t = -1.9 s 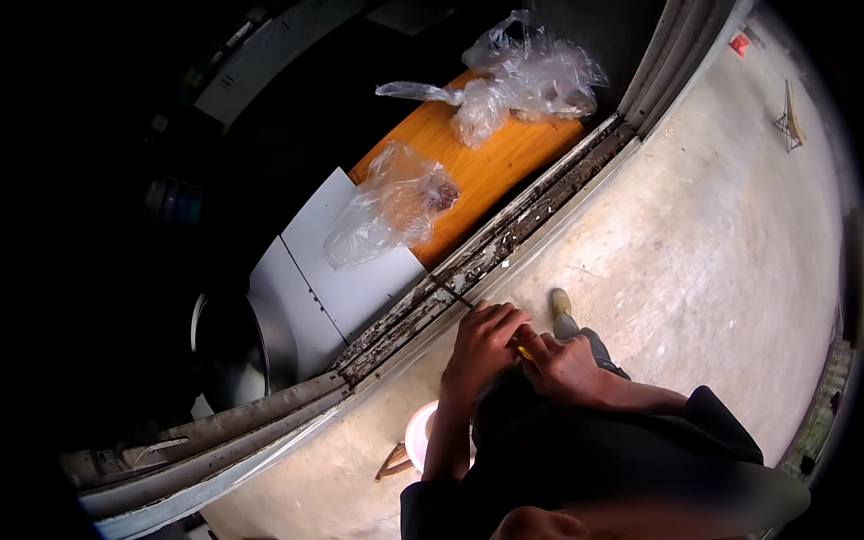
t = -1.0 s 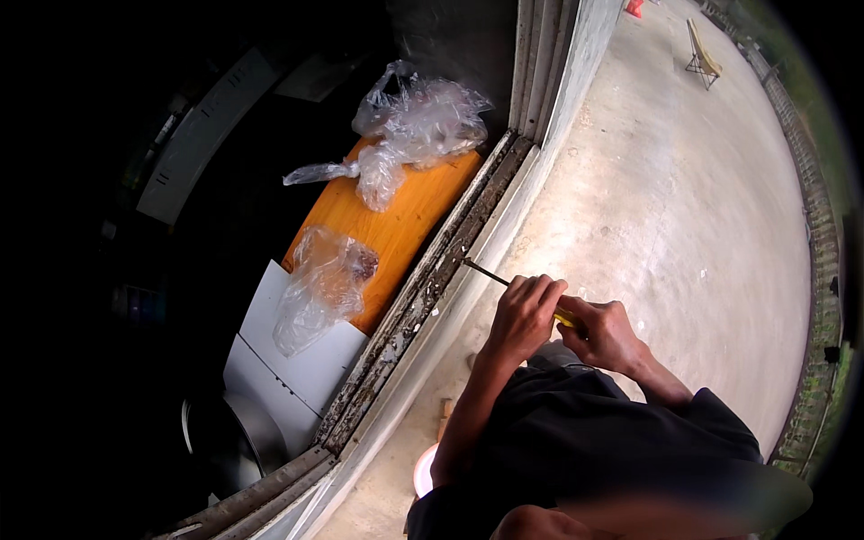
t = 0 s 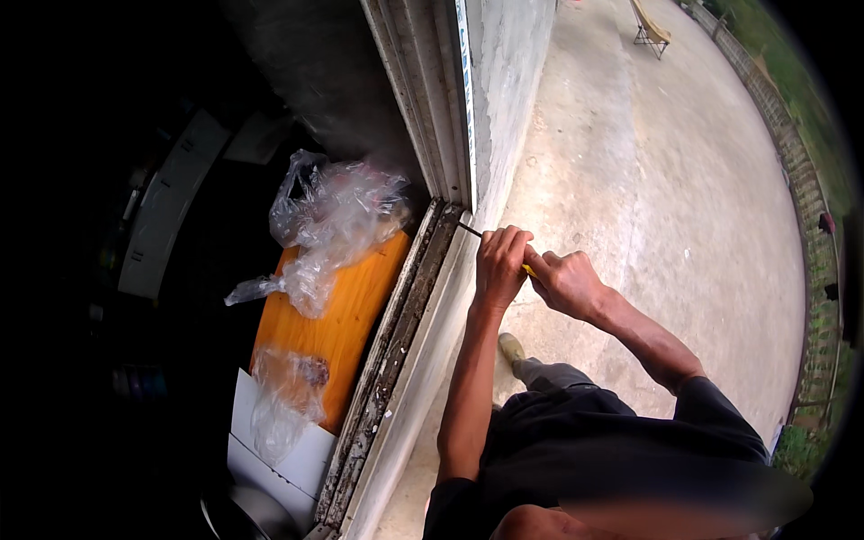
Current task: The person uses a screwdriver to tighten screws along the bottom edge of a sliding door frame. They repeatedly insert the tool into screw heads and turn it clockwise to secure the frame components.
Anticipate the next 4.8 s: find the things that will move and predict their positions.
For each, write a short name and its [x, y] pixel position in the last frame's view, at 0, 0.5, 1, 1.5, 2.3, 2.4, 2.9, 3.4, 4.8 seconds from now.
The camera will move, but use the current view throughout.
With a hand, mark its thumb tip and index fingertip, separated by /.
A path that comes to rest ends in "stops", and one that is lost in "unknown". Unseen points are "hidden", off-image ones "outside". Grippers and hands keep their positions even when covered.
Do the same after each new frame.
yellow-handled screwdriver: [510, 258] [511, 253] [505, 277] [498, 283] [491, 308] [492, 307] [480, 344] [470, 368] [495, 289]
left hand: [525, 247]/[530, 239] [522, 248]/[528, 237] [518, 267]/[522, 258] [514, 272]/[520, 266] [506, 295]/[512, 290] [505, 294]/[512, 291] [496, 326]/[502, 321] [485, 348]/[489, 346] [519, 275]/[515, 271]
right hand: [536, 275]/[529, 252] [536, 275]/[524, 249] [532, 297]/[519, 270] [528, 301]/[515, 276] [522, 327]/[511, 299] [521, 324]/[510, 296] [522, 363]/[502, 328] [515, 378]/[489, 351] [540, 306]/[519, 278]

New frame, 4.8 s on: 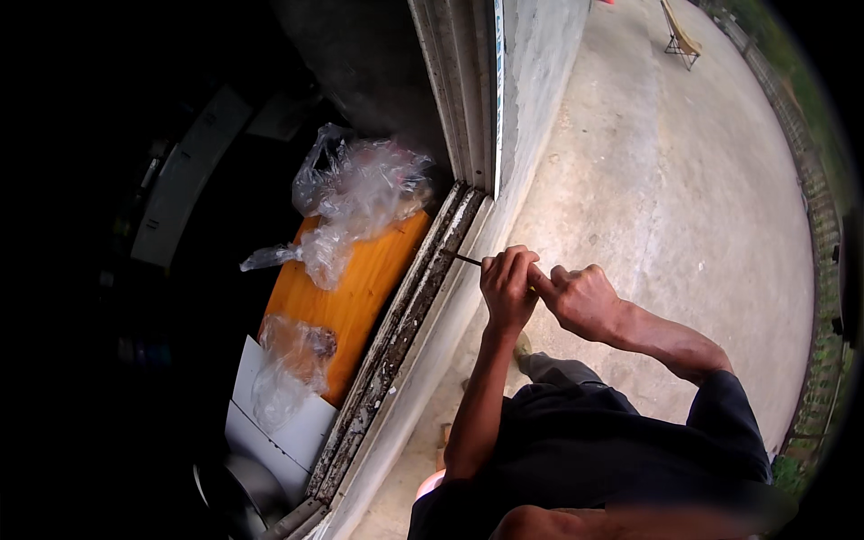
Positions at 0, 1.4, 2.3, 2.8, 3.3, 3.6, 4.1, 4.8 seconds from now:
yellow-handled screwdriver: [513, 275] [509, 286] [500, 310] [521, 264] [463, 280] [484, 246] [448, 281] [422, 300]
left hand: [537, 264]/[534, 259] [529, 275]/[531, 268] [513, 294]/[516, 287] [530, 258]/[525, 242] [461, 279]/[454, 263] [481, 248]/[468, 227] [444, 280]/[439, 272] [422, 298]/[410, 294]
right hand: [556, 297]/[538, 267] [553, 306]/[530, 278] [544, 311]/[523, 299] [550, 283]/[526, 249] [461, 273]/[468, 264] [480, 237]/[482, 232] [449, 264]/[452, 259] [414, 283]/[421, 272]

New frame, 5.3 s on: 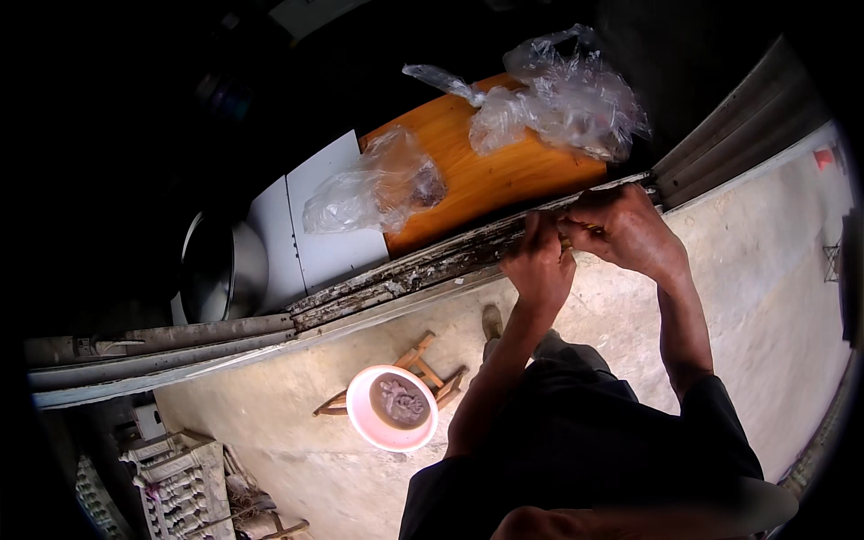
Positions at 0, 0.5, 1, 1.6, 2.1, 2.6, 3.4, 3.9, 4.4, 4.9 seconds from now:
yellow-handled screwdriver: [562, 239] [608, 241] [595, 244] [619, 227] [606, 229] [590, 232] [577, 229] [599, 231] [659, 225] [644, 200]
left hand: [556, 232]/[556, 223] [600, 241]/[609, 217] [592, 236]/[598, 221] [608, 223]/[615, 215] [598, 223]/[605, 212] [593, 226]/[594, 211] [574, 228]/[575, 206] [592, 226]/[596, 209] [651, 223]/[658, 209] [636, 199]/[645, 185]
right hand: [571, 230]/[574, 224] [621, 232]/[624, 228] [609, 235]/[607, 222] [629, 215]/[630, 210] [618, 222]/[619, 211] [604, 217]/[610, 214] [591, 217]/[597, 212] [613, 214]/[622, 214] [675, 223]/[675, 216] [655, 193]/[657, 181]

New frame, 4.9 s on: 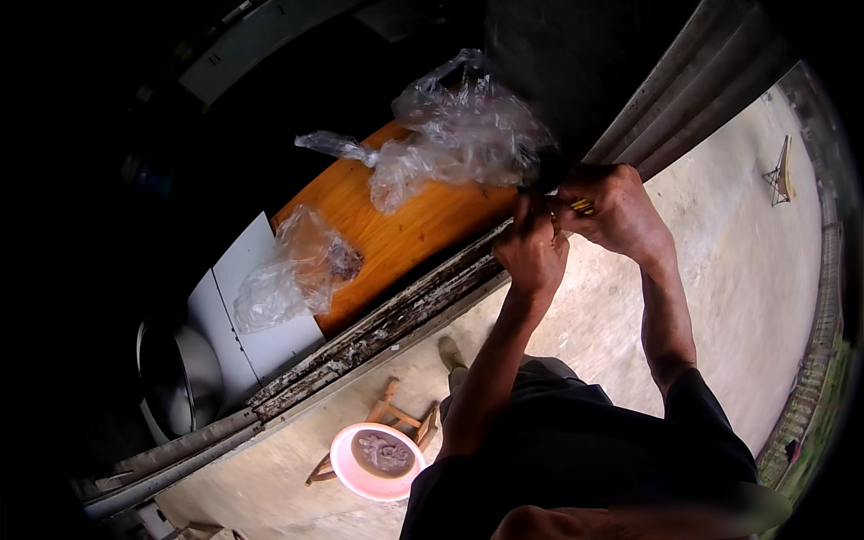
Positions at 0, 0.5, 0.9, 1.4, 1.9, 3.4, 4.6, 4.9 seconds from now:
yellow-handled screwdriver: [556, 220] [538, 205] [518, 204] [510, 209] [553, 185] [502, 254] [472, 288] [487, 284]
left hand: [549, 219]/[554, 203] [544, 212]/[545, 190] [524, 209]/[518, 185] [522, 204]/[504, 194] [570, 183]/[548, 162] [521, 250]/[507, 233] [478, 275]/[471, 276] [486, 276]/[480, 276]
right hand: [565, 212]/[565, 199] [543, 197]/[545, 185] [524, 186]/[531, 179] [512, 186]/[519, 178] [549, 161]/[556, 157] [513, 222]/[522, 218] [496, 291]/[481, 282] [508, 287]/[489, 278]

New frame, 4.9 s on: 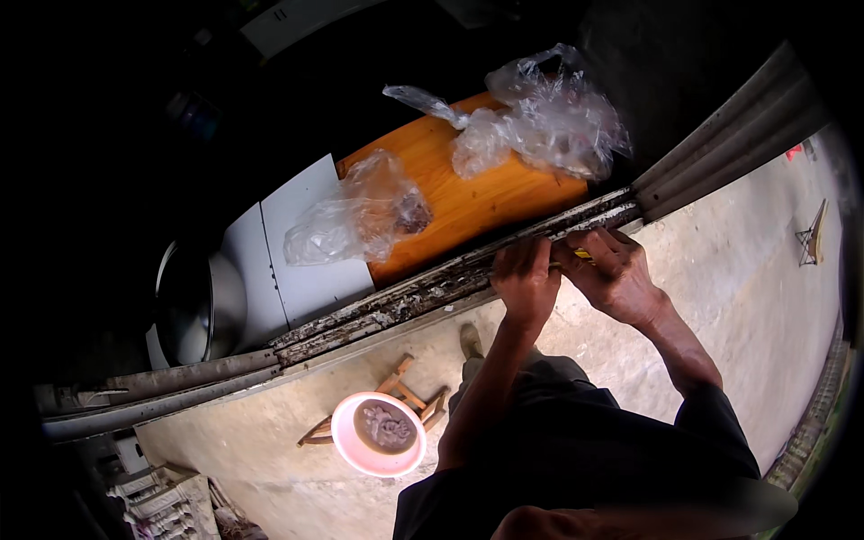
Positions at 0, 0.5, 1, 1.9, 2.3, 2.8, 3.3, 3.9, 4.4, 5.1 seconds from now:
yellow-handled screwdriver: [549, 263] [552, 261] [517, 253] [493, 275] [491, 279] [456, 298] [460, 270] [402, 295] [409, 287] [367, 302]
left hand: [546, 257]/[544, 254] [555, 252]/[555, 245] [527, 245]/[523, 231] [335, 347]/[326, 333] [333, 339]/[332, 322] [427, 344]/[419, 346] [322, 362]/[321, 362] [317, 355]/[309, 358] stops
right hand: [570, 268]/[557, 256] [579, 265]/[565, 246] [536, 250]/[529, 241] [525, 283]/[517, 266] [520, 287]/[514, 266] [489, 297]/[469, 281] [491, 268]/[445, 267] [426, 290]/[414, 291] [433, 279]/[428, 279] [396, 295]/[377, 295]

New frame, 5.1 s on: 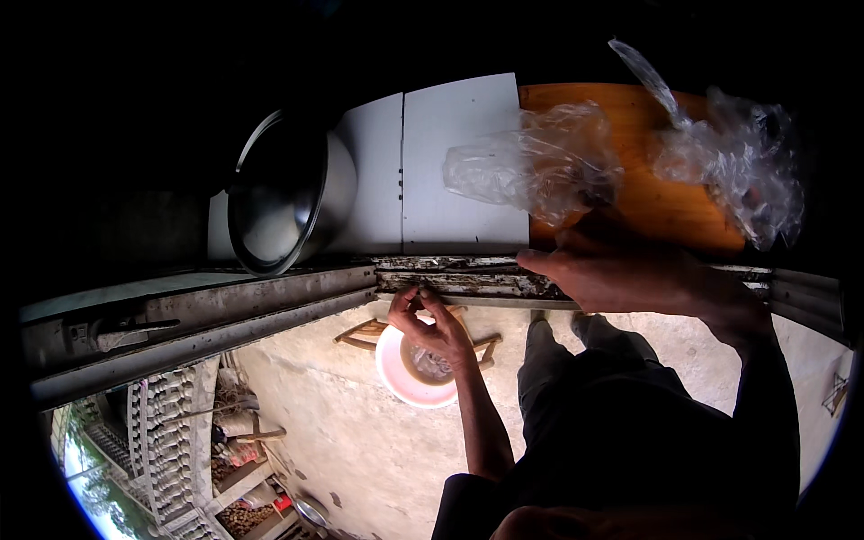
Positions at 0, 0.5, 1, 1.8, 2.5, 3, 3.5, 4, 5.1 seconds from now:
yellow-handled screwdriver: [527, 263] [543, 252] [526, 259] [660, 260] [708, 272] [729, 289] [773, 332] [781, 342] [782, 344]
left hand: [425, 290]/[414, 289] [425, 291]/[416, 289] [420, 303]/[414, 301] [422, 291]/[414, 291] [415, 291]/[409, 290] [415, 285]/[408, 282] [412, 283]/[407, 282] [410, 274]/[406, 270] [412, 283]/[407, 279]
right hand: [561, 270]/[542, 262] [573, 256]/[553, 246] [571, 271]/[534, 251] [679, 293]/[701, 284] [736, 275]/[725, 263] [750, 300]/[743, 274] [783, 354]/[795, 341] [815, 347]/[803, 354] [804, 347]/[790, 359]

